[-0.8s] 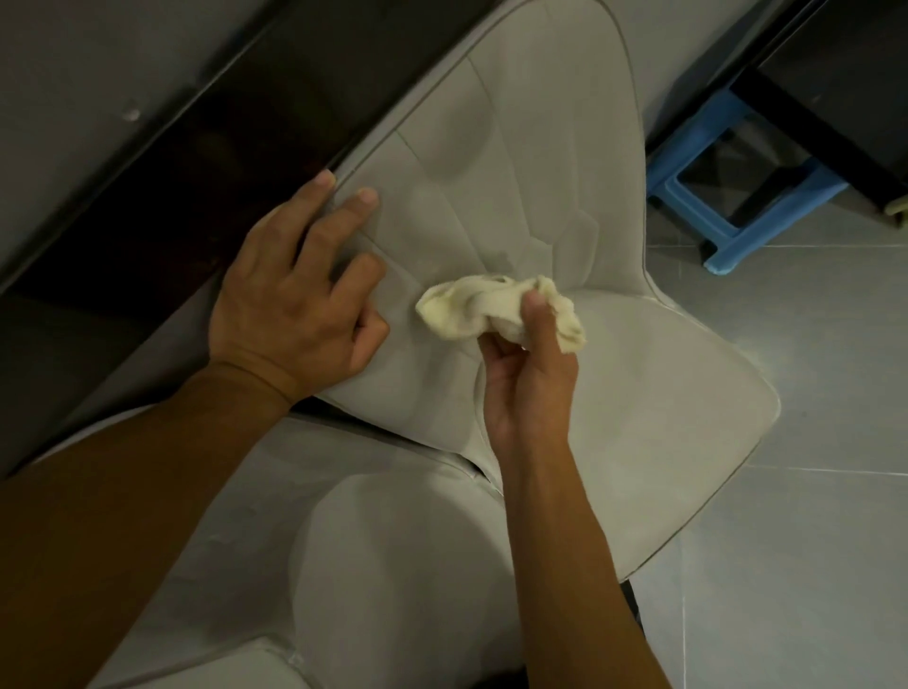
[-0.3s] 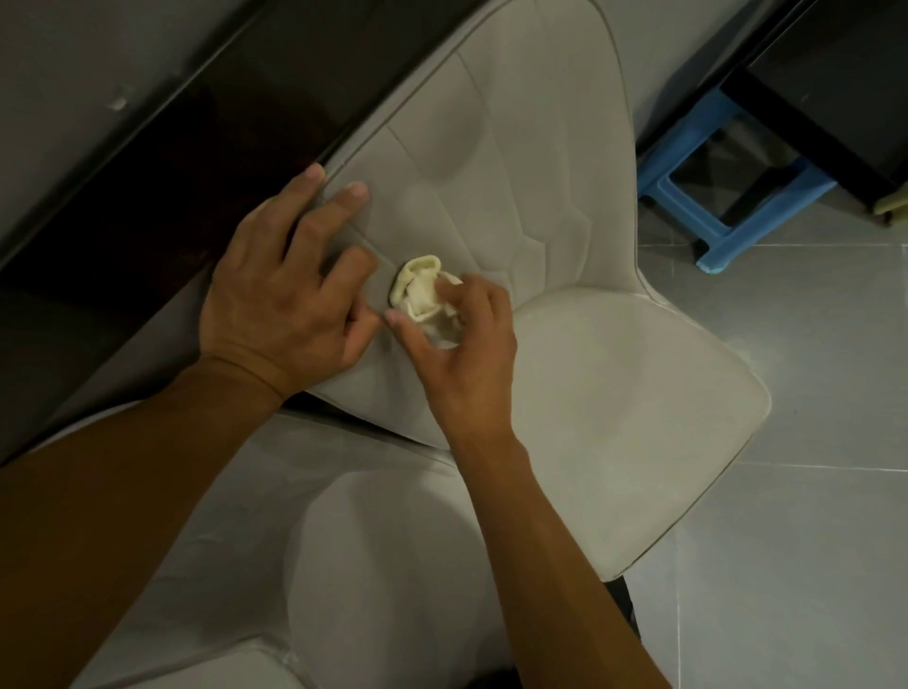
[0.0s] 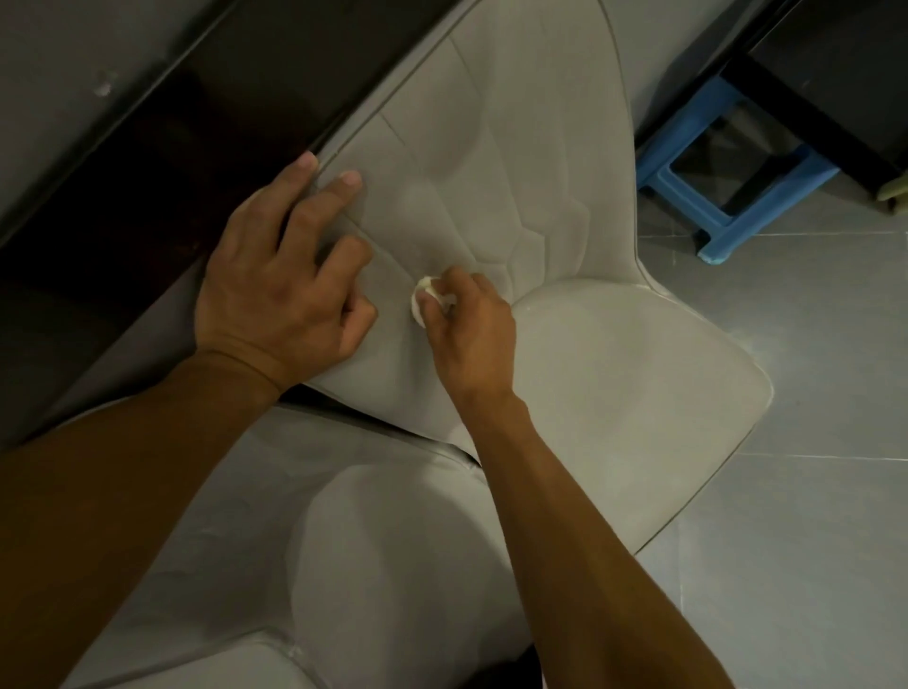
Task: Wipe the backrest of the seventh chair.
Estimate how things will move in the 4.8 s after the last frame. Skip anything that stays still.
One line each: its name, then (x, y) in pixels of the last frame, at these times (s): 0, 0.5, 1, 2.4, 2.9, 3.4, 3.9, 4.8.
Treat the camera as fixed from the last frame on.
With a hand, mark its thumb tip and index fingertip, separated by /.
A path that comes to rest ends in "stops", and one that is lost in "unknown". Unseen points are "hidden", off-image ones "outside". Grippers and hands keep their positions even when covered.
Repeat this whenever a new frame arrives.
pale yellow cloth: (431, 300) (434, 262) (442, 275) (463, 207) (453, 340) (444, 322) (478, 345) (517, 340)
left hand: (350, 269)/(342, 250) (350, 267)/(342, 252) (351, 268)/(341, 251) (355, 274)/(344, 257) (352, 270)/(342, 253) (354, 272)/(343, 255) (364, 269)/(375, 248) (378, 284)/(382, 258)
right hand: (423, 289)/(434, 295) (435, 245)/(434, 249) (443, 255)/(444, 258) (461, 182)/(470, 195) (455, 326)/(461, 330) (424, 326)/(453, 311) (473, 347)/(487, 331) (518, 353)/(518, 337)

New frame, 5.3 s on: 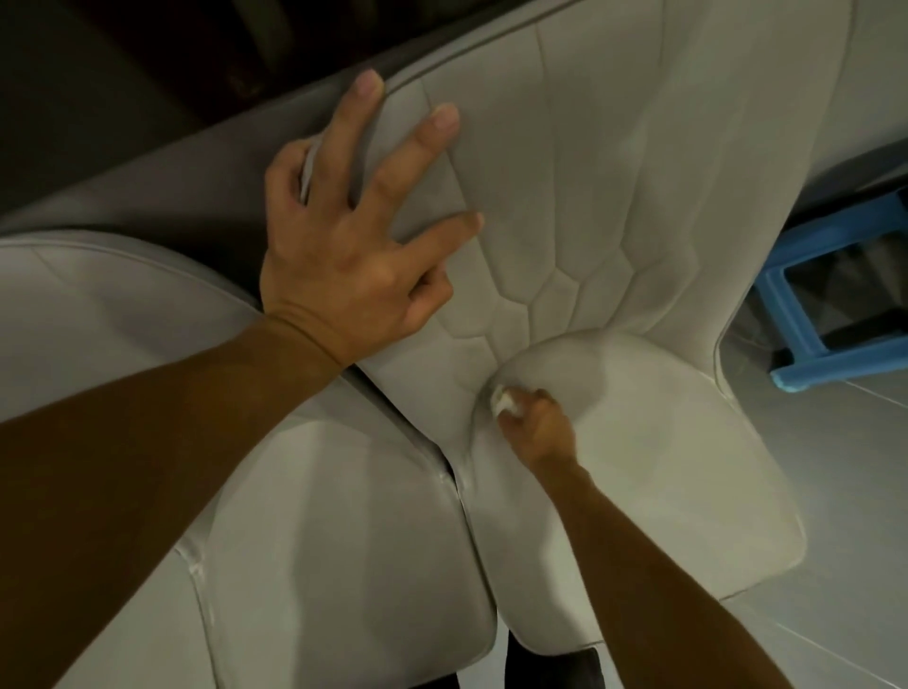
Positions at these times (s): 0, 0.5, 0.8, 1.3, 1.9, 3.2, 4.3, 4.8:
pale yellow cloth: (504, 402) (478, 433) (556, 352) (482, 429) (509, 461) (532, 410) hidden hidden
left hand: (431, 229)/(455, 204) (431, 229)/(453, 206) (432, 226)/(453, 208) (435, 230)/(457, 214) (431, 236)/(457, 215) (470, 319)/(469, 265) unknown
right hand: (502, 407)/(507, 390) (475, 445)/(477, 427) (548, 364)/(567, 354) (480, 444)/(481, 422) (509, 482)/(515, 456) (507, 447)/(584, 377) unknown

